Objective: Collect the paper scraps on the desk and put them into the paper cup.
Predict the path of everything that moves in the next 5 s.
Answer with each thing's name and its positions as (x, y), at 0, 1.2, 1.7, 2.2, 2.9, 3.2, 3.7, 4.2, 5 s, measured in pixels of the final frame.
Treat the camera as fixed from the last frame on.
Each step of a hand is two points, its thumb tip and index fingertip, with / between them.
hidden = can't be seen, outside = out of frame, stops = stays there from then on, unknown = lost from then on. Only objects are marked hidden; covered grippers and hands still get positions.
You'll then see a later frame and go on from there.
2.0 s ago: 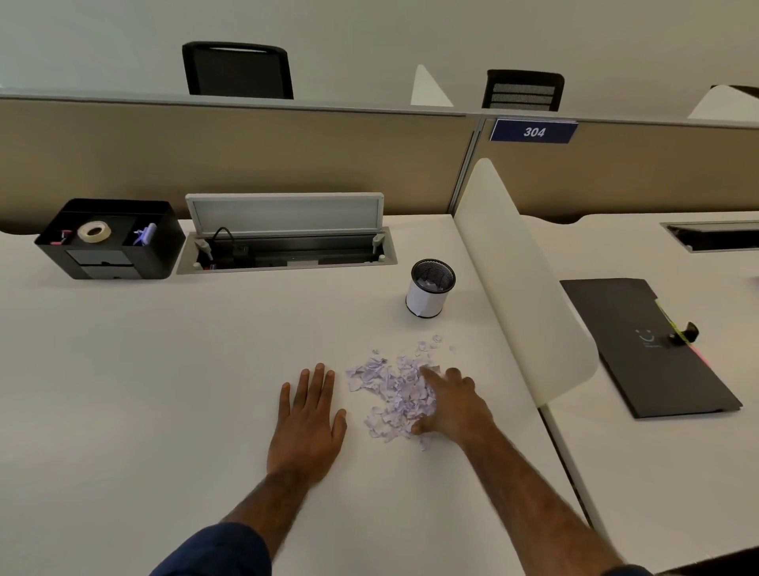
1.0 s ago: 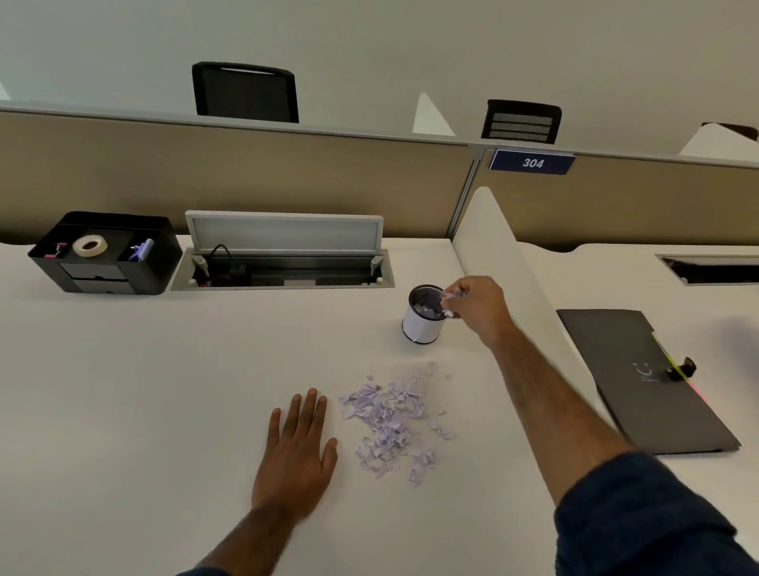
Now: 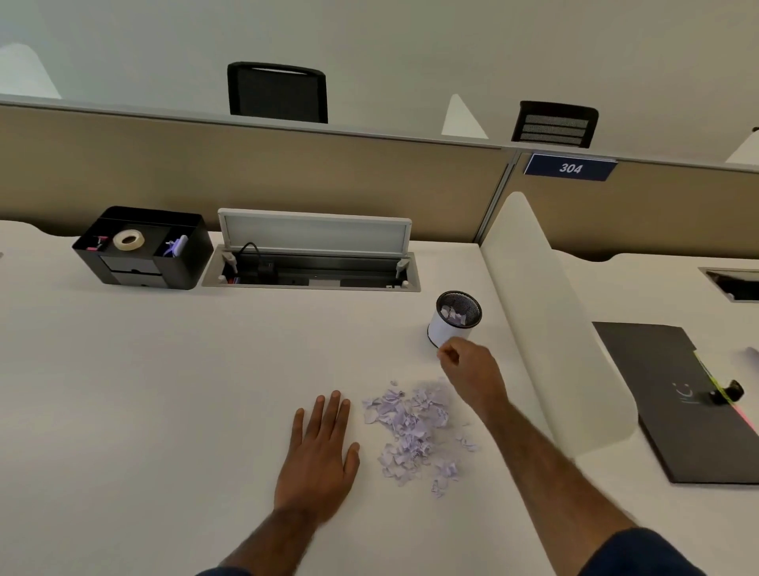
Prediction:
pale purple paper scraps: (413, 430) (404, 450) (404, 440) (420, 406) (471, 298) (456, 302) (454, 313) (431, 441) (431, 441)
right hand: (444, 354)/(444, 360) (418, 471)/(388, 411) (417, 435)/(408, 437) (418, 412)/(416, 409) (473, 302)/(475, 298) (459, 301)/(458, 297) (452, 304)/(456, 302) (503, 313)/(494, 310) (468, 403)/(452, 385)

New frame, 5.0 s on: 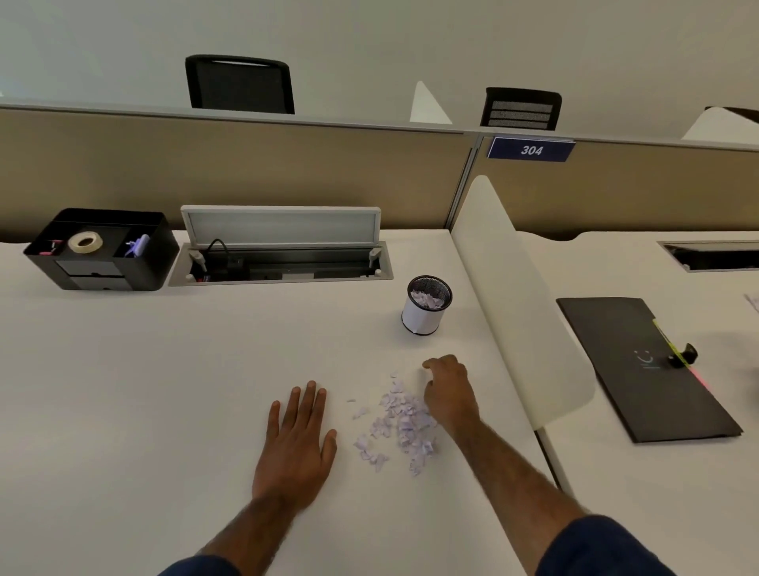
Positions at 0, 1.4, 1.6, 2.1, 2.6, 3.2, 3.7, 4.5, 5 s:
pale purple paper scraps: (403, 423) (414, 430) (411, 431) (402, 421) (405, 421) (437, 310) (423, 292) (411, 432) (411, 432)
right hand: (441, 383)/(426, 367) (451, 431)/(441, 418) (420, 427)/(448, 403) (385, 444)/(405, 399) (423, 409)/(414, 410) (433, 321)/(436, 315) (421, 288)/(427, 286) (435, 273)/(428, 276) (409, 372)/(385, 356)

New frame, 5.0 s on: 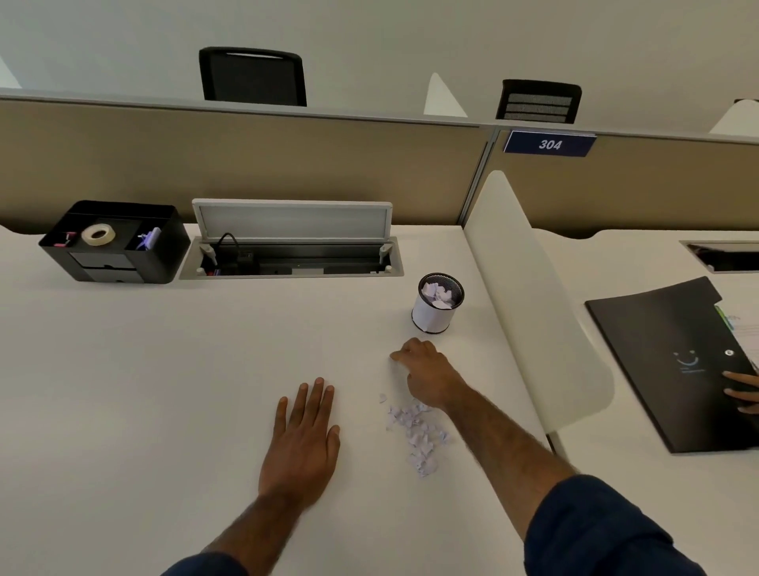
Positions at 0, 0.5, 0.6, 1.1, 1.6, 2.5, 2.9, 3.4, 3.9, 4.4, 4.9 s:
pale purple paper scraps: (420, 432) (420, 432) (422, 434) (418, 437) (405, 422) (395, 439) (383, 428) (403, 426) (441, 309) (431, 290) (438, 293)
right hand: (419, 372)/(394, 354) (476, 420)/(455, 402) (464, 429)/(449, 413) (423, 478)/(451, 441) (414, 385)/(397, 374) (426, 425)/(417, 394) (388, 443)/(379, 422) (408, 444)/(404, 440) (440, 316)/(438, 315) (430, 291)/(440, 294) (452, 278)/(440, 280)

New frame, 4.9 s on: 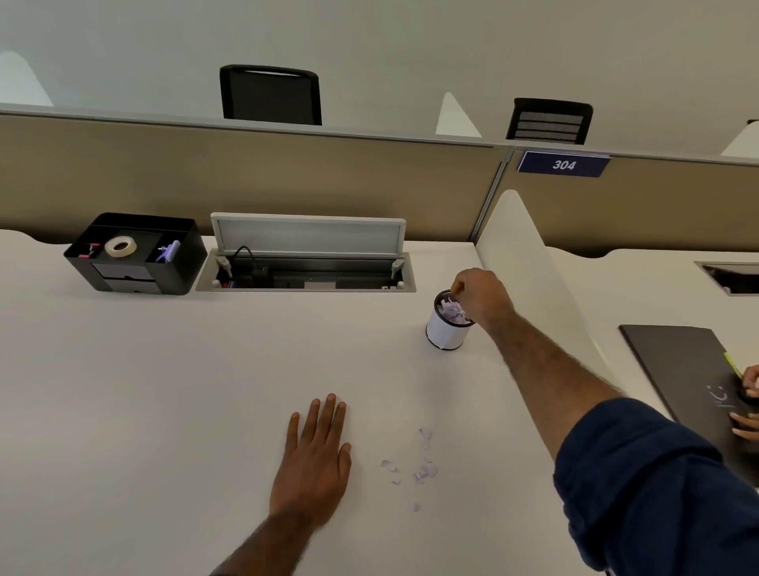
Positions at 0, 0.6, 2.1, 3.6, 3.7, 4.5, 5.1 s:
pale purple paper scraps: (452, 311) (424, 458) (391, 472) (455, 305) (453, 305) (456, 312) (456, 312)
right hand: (466, 296)/(454, 298) (437, 417)/(425, 408) (397, 490)/(390, 446) (466, 299)/(454, 299) (464, 300)/(455, 301) (421, 465)/(425, 428) (393, 527)/(413, 474)

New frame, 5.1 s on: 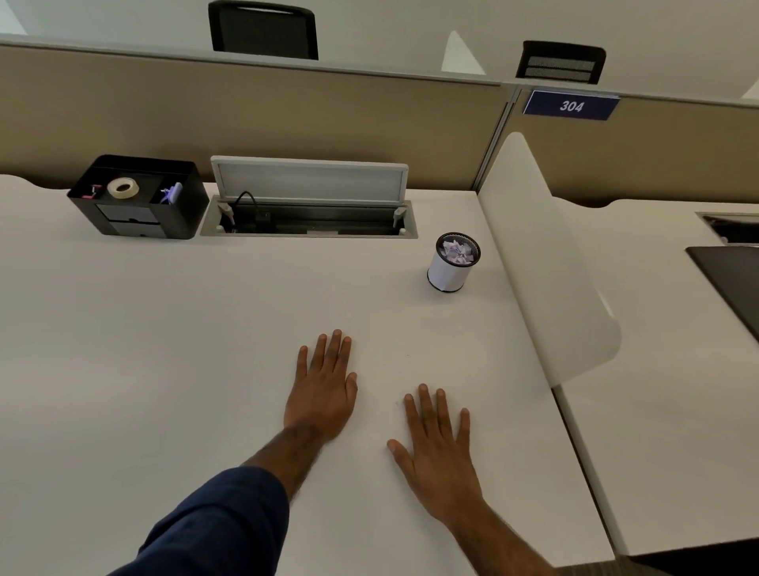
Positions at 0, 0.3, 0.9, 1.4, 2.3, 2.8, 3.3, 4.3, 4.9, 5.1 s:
right hand: (396, 440)/(414, 398) (408, 424)/(405, 409) (406, 423)/(404, 421) (460, 291)/(459, 294) (478, 236)/(471, 239) (419, 416)/(430, 369) (406, 431)/(426, 386) (430, 395)/(425, 365) (402, 431)/(410, 389) (409, 417)/(417, 375)

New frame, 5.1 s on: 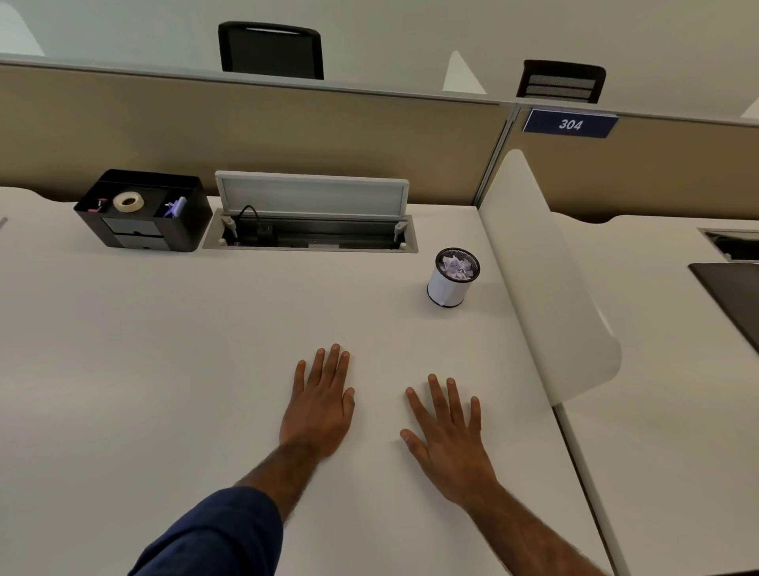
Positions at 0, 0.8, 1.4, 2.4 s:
right hand: (406, 435)/(414, 392) (392, 430)/(407, 391) (430, 375)/(420, 370) (479, 254)/(473, 252)

